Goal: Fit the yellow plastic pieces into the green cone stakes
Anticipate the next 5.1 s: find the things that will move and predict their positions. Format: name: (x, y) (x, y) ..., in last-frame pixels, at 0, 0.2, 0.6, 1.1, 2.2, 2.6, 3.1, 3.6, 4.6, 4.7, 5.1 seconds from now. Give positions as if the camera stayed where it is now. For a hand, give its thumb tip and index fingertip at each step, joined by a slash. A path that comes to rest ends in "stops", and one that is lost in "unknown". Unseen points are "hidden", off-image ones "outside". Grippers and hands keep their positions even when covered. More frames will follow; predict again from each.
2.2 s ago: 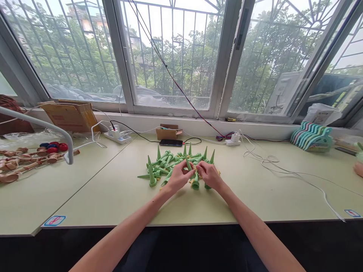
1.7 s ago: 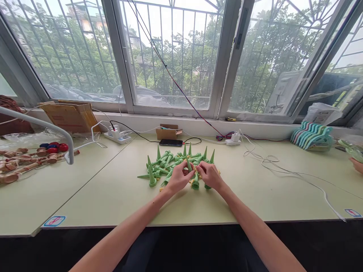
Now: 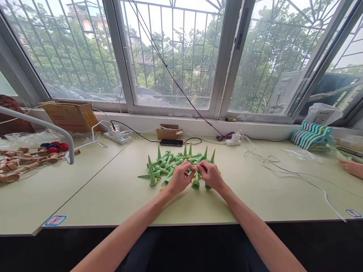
left hand: (196, 171)/(195, 173) (196, 171)/(195, 173) (195, 171)/(194, 175) (195, 171)/(196, 172) (193, 171)/(195, 174) (192, 171)/(194, 176) (192, 171)/(194, 176) (192, 167)/(192, 167) (190, 171)/(191, 166) (190, 171)/(191, 166) (193, 174)/(196, 165)

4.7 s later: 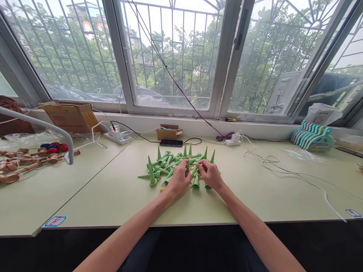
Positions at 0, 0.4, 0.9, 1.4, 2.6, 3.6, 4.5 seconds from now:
green cone stake: (194, 171) (191, 169) (192, 169) (212, 156) (219, 155) (218, 155) (217, 157)
left hand: (190, 172)/(191, 166) (192, 175)/(195, 166) (191, 175)/(195, 166) (189, 170)/(191, 164) (191, 170)/(193, 170) (192, 171)/(194, 171) (196, 180)/(201, 182)
right hand: (198, 164)/(198, 168) (194, 170)/(195, 171) (194, 170)/(201, 176) (208, 158)/(207, 160) (216, 154)/(217, 159) (215, 154)/(216, 161) (204, 162)/(203, 164)

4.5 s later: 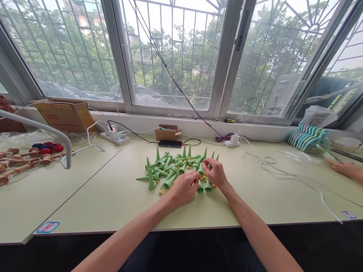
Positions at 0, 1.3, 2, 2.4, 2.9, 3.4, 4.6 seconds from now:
green cone stake: hidden hidden (198, 171) (198, 170) (189, 168) (189, 167) (182, 163)
left hand: (196, 181)/(201, 183) (194, 175)/(196, 175) (194, 175)/(196, 175) (193, 174)/(196, 174) (193, 165)/(193, 168) (196, 168)/(195, 165) (189, 162)/(186, 160)
right hand: (204, 163)/(202, 165) (203, 165)/(202, 166) (201, 173)/(201, 170) (202, 172)/(204, 172) (202, 170)/(204, 170) (194, 175)/(196, 173) (193, 192)/(191, 185)

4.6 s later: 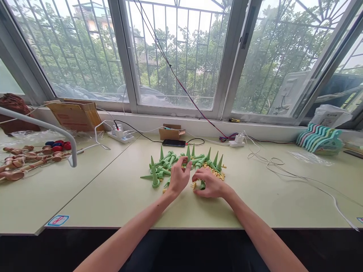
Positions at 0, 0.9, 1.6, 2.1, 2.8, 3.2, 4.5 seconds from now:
green cone stake: (185, 162) (191, 157) (189, 158) (189, 157) (191, 159) (192, 160) (193, 161)
left hand: (192, 162)/(190, 160) (194, 163)/(191, 161) (191, 162)/(190, 158) (192, 162)/(191, 159) (194, 163)/(193, 161) (194, 164)/(193, 161) (198, 167)/(195, 164)
right hand: (197, 192)/(194, 185) (195, 187)/(195, 188) (199, 171)/(198, 174) (203, 165)/(202, 169) stops

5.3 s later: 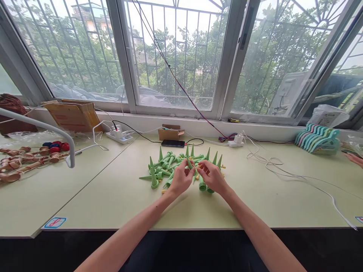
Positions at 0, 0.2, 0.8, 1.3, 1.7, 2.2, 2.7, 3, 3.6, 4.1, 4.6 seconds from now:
green cone stake: (189, 164) (188, 163) (191, 167) (193, 171) (194, 171) (195, 171) (196, 175) (197, 173) (198, 171) (196, 167) (196, 166)
left hand: (197, 168)/(195, 166) (196, 166)/(192, 164) (197, 172)/(195, 170) (197, 175)/(197, 174) (197, 173)/(196, 173) (195, 176)/(197, 173) (192, 167)/(193, 164) (195, 163)/(194, 165) (198, 169)/(196, 165) (197, 172)/(198, 167) (198, 169)/(197, 162)
right hand: (198, 169)/(198, 167) (198, 170)/(197, 166) (198, 170)/(198, 171) (200, 168)/(205, 177) (200, 168)/(201, 175) stops

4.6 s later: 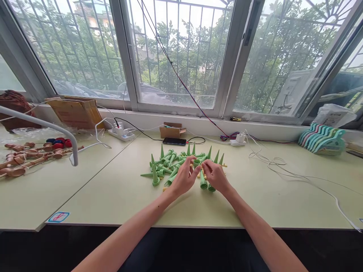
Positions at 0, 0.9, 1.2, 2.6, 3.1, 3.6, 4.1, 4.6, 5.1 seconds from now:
green cone stake: (197, 164) (196, 164) (198, 166) (199, 163) (198, 165) (199, 167) (198, 164) (200, 163) (198, 173)
left hand: (199, 167)/(198, 161) (195, 159)/(194, 166) (196, 161)/(196, 165) (196, 164)/(195, 159) (198, 160)/(195, 167) (199, 163)/(196, 165) (200, 166)/(196, 162) (200, 170)/(198, 162) (198, 164)/(195, 158)

